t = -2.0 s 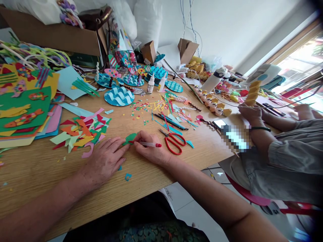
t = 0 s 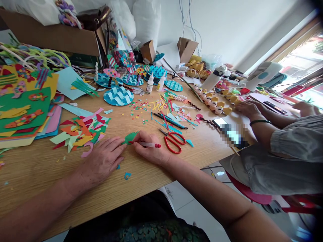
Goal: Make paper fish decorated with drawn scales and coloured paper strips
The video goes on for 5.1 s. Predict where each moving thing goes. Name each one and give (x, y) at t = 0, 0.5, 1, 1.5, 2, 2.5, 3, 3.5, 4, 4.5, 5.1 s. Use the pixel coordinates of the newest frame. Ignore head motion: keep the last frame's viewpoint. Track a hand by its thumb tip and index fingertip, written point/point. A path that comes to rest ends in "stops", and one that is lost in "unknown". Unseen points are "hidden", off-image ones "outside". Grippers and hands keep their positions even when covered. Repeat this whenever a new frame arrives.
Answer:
red and white pen: (146, 145) (147, 144) (147, 145) (147, 144) (148, 144) (149, 142) (149, 137) (149, 142) (142, 137) (140, 136) (142, 133)
left hand: (123, 155)/(127, 146) (123, 155)/(127, 147) (123, 155)/(127, 146) (123, 155)/(127, 146) (123, 155)/(127, 147) (124, 155)/(126, 147) (123, 155)/(127, 146) (120, 157)/(125, 149) (121, 152)/(125, 145) (120, 149)/(124, 143) (124, 133)/(125, 135)
right hand: (135, 144)/(135, 145) (136, 143)/(136, 144) (136, 145)/(136, 145) (135, 145)/(136, 145) (138, 145)/(138, 145) (139, 143)/(138, 144) (140, 139)/(140, 139) (139, 140)/(134, 138) (134, 138)/(130, 134) (135, 138)/(130, 134) (135, 136)/(132, 129)

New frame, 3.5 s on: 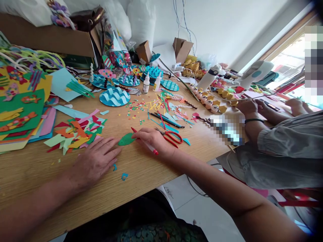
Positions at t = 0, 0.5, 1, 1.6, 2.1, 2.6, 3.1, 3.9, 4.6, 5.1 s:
red and white pen: (145, 142) (138, 137) (137, 136) (139, 133) (139, 129) (143, 133) (142, 137) (142, 140) (143, 139) (144, 137)
small green paper fish: (127, 140) (127, 139) (127, 138) (127, 135) (127, 133) stops
left hand: (116, 157)/(122, 150) (117, 153)/(122, 146) (117, 150)/(121, 144) (121, 133)/(121, 135) (113, 141)/(120, 140) stops
right hand: (136, 140)/(131, 139) (131, 138)/(126, 134) (131, 139)/(127, 135) (132, 136)/(129, 130) (135, 130)/(130, 126) (133, 133)/(131, 132) (131, 138)/(131, 138) (131, 139)/(130, 140) (132, 139)/(132, 140) (134, 137)/(133, 137)

